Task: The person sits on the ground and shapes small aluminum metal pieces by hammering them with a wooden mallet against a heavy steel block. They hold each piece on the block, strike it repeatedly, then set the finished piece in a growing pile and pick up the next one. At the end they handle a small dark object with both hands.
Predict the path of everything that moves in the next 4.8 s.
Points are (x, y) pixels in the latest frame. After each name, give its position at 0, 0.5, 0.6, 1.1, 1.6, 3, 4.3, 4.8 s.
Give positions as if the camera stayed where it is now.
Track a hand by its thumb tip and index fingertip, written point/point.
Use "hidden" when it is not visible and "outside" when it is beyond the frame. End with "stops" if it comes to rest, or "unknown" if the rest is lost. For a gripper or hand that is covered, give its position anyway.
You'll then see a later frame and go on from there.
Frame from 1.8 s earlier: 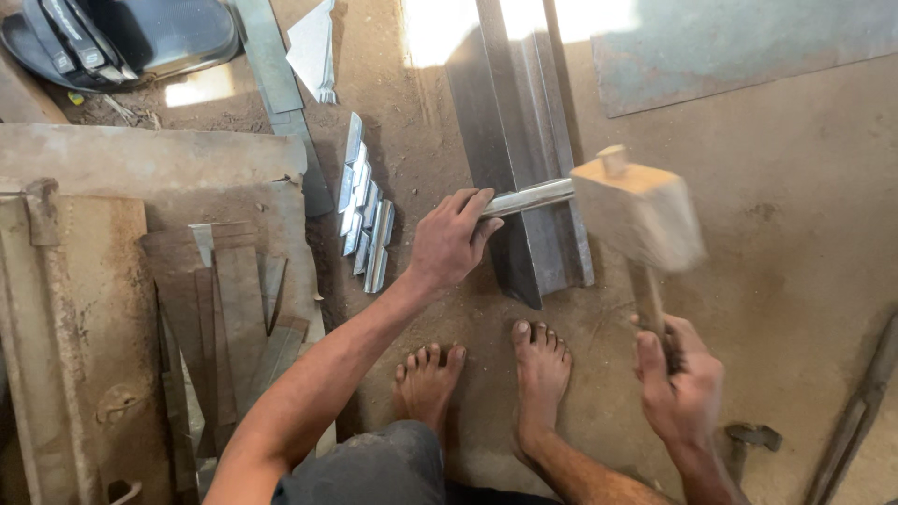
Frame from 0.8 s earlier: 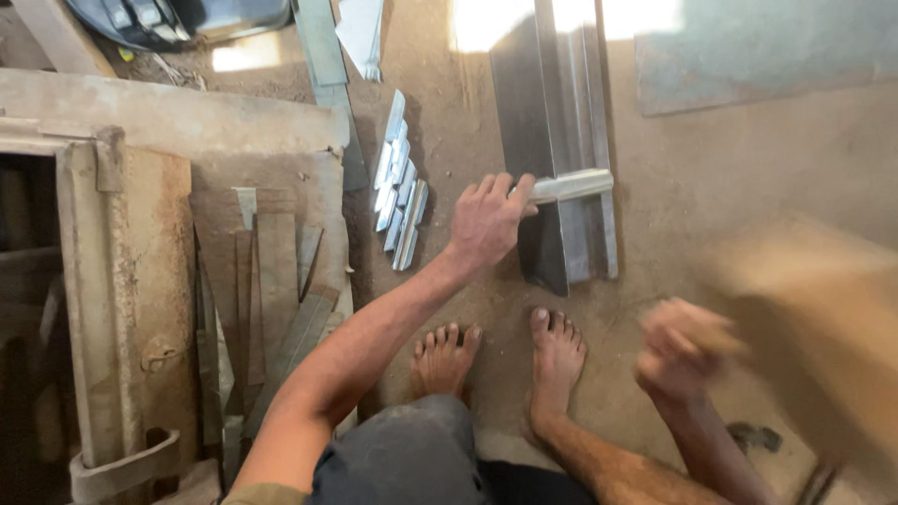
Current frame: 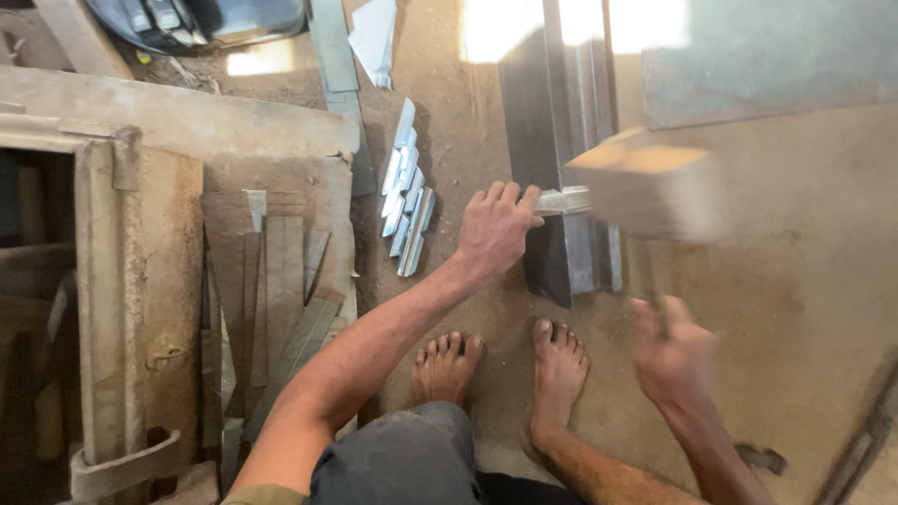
wooden mallet: (645, 203) (753, 255) (732, 260) (693, 249) (730, 244) (800, 287) (695, 253) (704, 253)
shiny folded metal piece: (554, 203) (568, 212) (546, 229) (478, 267) stops
shiny folded metal piece: hidden hidden hidden (407, 227) (564, 188) (570, 181) (459, 240) (459, 240)
shiny folded metal piece: hidden hidden hidden hidden hidden hidden (406, 213) (459, 219)
left hand: (539, 221)/(532, 195) (544, 229)/(536, 206) (526, 249)/(524, 234) (427, 261)/(414, 254) (541, 186)/(547, 198) (538, 218)/(529, 194) (459, 254)/(442, 231) (447, 223)/(444, 220)
right hand: (640, 321)/(647, 322) (660, 337)/(653, 344) (654, 342)/(648, 347) (635, 334)/(630, 342) (656, 331)/(651, 339) (687, 337)/(681, 331) (643, 333)/(636, 342) (643, 333)/(637, 344)

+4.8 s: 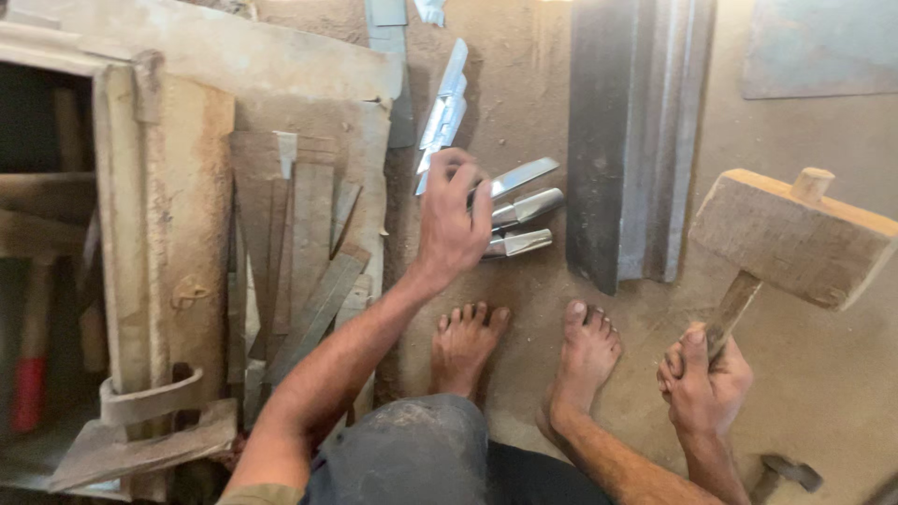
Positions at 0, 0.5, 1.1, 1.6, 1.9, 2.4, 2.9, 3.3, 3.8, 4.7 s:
wooden mallet: (786, 250) (766, 224) outside (776, 158) (736, 156) outside (784, 234) (776, 232) (761, 232) (774, 205)
shiny folded metal piece: (502, 182) (630, 163) (634, 164) (631, 164) (623, 164) (632, 151) (507, 190) stops
shiny folded metal piece: hidden hidden hidden hidden hidden hidden (433, 136) (437, 130) (422, 134) (641, 149)
left hand: (488, 185)/(485, 182) (606, 192)/(593, 138) (593, 184)/(590, 155) (592, 183)/(589, 151) (594, 182)/(593, 148) (581, 178)/(578, 153) (451, 176)/(437, 154) (440, 172)/(417, 167) (410, 170)/(405, 163) (595, 193)/(630, 152)
right hand: (693, 329)/(682, 340) (707, 333)/(701, 338) (738, 323)/(729, 320) (725, 295)/(730, 304) (711, 288)/(718, 304) (758, 322)/(743, 329) (693, 324)/(680, 335) (689, 321)/(679, 331) (681, 320)/(671, 331) (718, 318)/(706, 325)

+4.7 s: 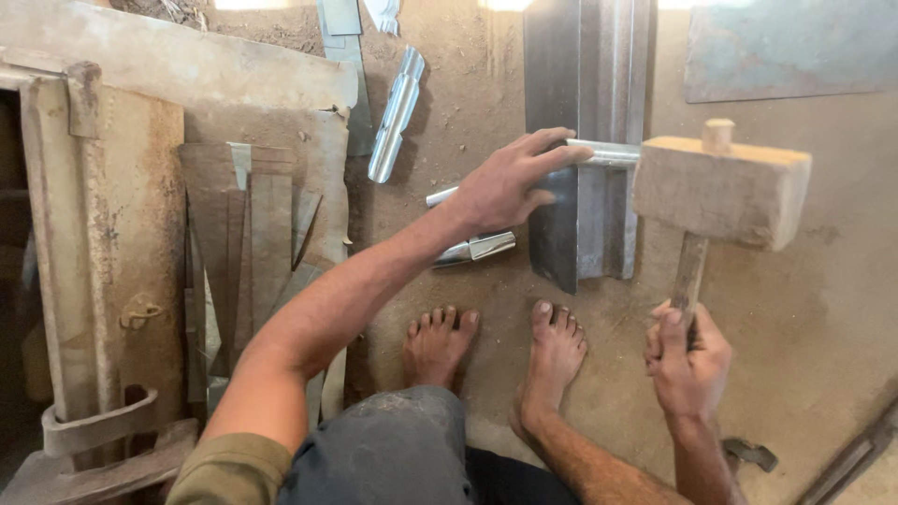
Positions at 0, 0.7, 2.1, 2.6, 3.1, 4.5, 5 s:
wooden mallet: (716, 203) (835, 247) (814, 279) (740, 235) (697, 209) (667, 139) (859, 340)
shiny folded metal piece: (592, 153) (563, 149) (576, 143) (440, 165) stops
shiny folded metal piece: (394, 123) (394, 123) (394, 123) (394, 123) (396, 96) (571, 151) (585, 148)
left hand: (552, 196)/(582, 156) (558, 167)/(551, 133) (552, 174)/(544, 148) (459, 185)/(453, 146) (400, 140)/(399, 107) (554, 171)/(544, 143) (553, 169)/(543, 144)
right hand: (670, 312)/(660, 319) (715, 321)/(705, 300) (697, 284)/(688, 289) unknown

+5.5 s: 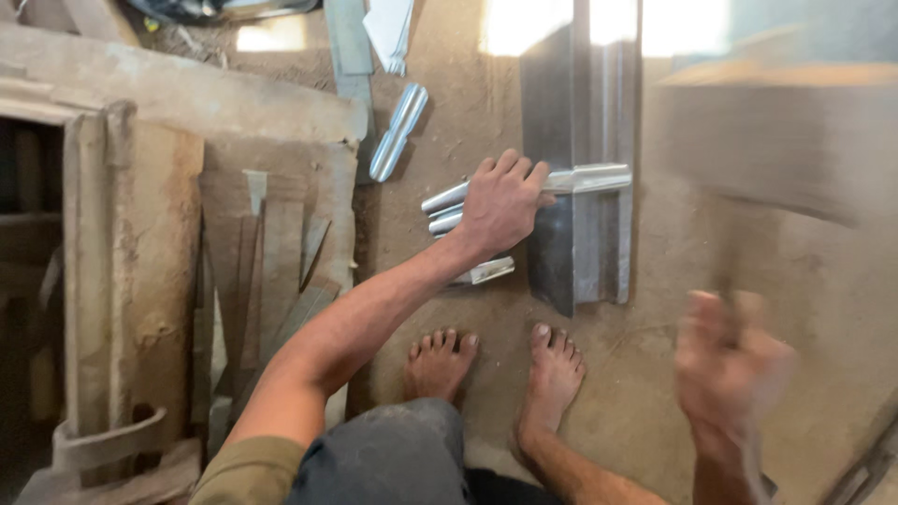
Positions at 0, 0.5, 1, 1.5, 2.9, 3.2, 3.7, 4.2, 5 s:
wooden mallet: (765, 154) (764, 233) (708, 237) (718, 228) (686, 260) (778, 335) (817, 196) (753, 324) (680, 370)
heavy steel rail block: (579, 143) (579, 143) (579, 143) (579, 143) (579, 143) (579, 143) (579, 143) (579, 143) (598, 139)
shiny folded metal piece: (575, 181) (554, 166) (465, 159) stops
shiny folded metal piece: (398, 132) (398, 132) (406, 109) (578, 163) (575, 187) (575, 190) (574, 189) (537, 138) (455, 121)
left hand: (552, 200)/(540, 176) (526, 189)/(517, 161) (415, 135)/(411, 109) (556, 145)/(562, 147) (549, 207)/(545, 178) (547, 210)/(544, 182) (546, 210)/(542, 186) (507, 166)/(504, 136) (544, 275)/(563, 280)
right hand: (674, 295)/(677, 315) (674, 327)/(668, 340) (658, 336)/(644, 347) (664, 338)/(650, 346) (672, 328)/(676, 330) (683, 344)/(677, 339) (698, 332)/(691, 341) (690, 371)/(707, 382) (536, 272)/(626, 234)

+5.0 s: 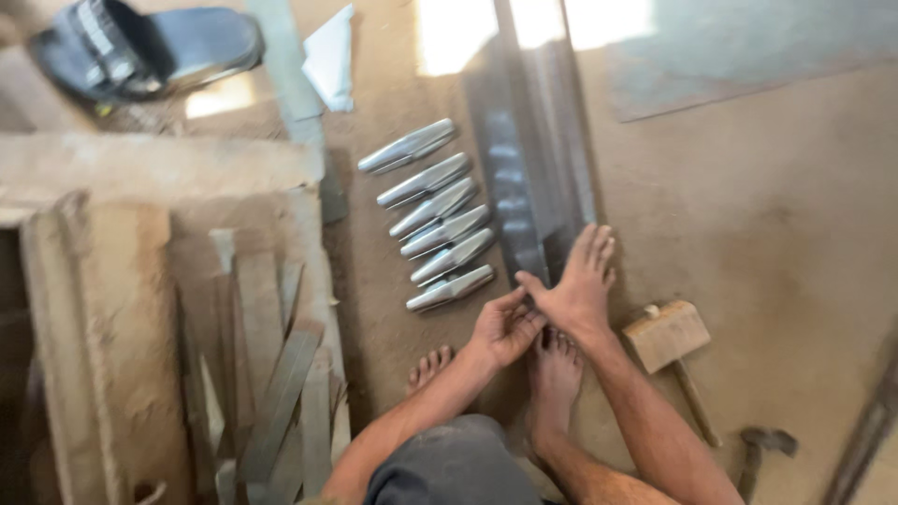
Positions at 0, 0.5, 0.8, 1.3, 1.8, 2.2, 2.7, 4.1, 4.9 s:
wooden mallet: (669, 344) (669, 344) (669, 344) (669, 344) (669, 344) (665, 343) (754, 344) (746, 237) (679, 235)
heavy steel rail block: (533, 140) (553, 118) (605, 154) (608, 156) (607, 187) stops
shiny folded metal piece: (450, 288) (450, 288) (450, 288) (450, 288) (475, 281) (461, 285) (485, 286) (572, 230) (560, 220)
left hand: (526, 276)/(546, 277) (530, 285)/(540, 286) (563, 298)/(565, 287) (572, 280)/(573, 257) (475, 299)/(476, 266) (457, 304)/(460, 276) (482, 307)/(477, 273) (524, 233)/(528, 229) (516, 218)/(515, 218)
right hand: (517, 275)/(596, 221) (530, 286)/(593, 215) (596, 273)/(609, 193) (619, 231)/(616, 244) (668, 327)/(681, 324) (680, 404)/(711, 410) (710, 430)/(699, 437) (708, 347)/(714, 357) (671, 321)/(692, 327)

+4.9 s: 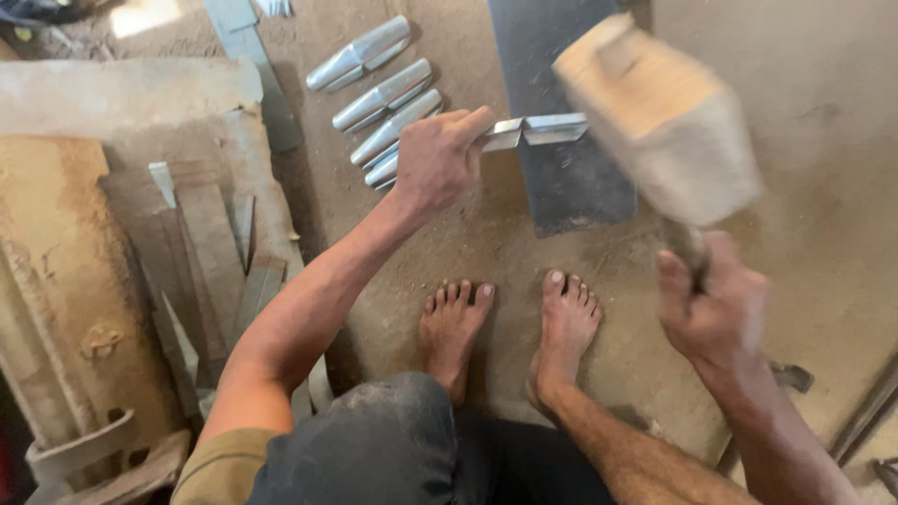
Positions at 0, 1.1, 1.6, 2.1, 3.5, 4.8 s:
wooden mallet: (659, 140) (659, 122) (639, 175) (673, 152) (626, 91) (614, 107)
left hand: (481, 135)/(480, 134) (482, 123)/(479, 137) (501, 149)/(486, 180) (511, 140)/(493, 170) (496, 133)/(481, 138) (489, 131)/(472, 137)
right hand: (656, 247)/(683, 254) (666, 251)/(683, 258) (652, 258)/(673, 256) (659, 253)/(675, 258) (663, 244)/(678, 235) (667, 244)/(679, 257)

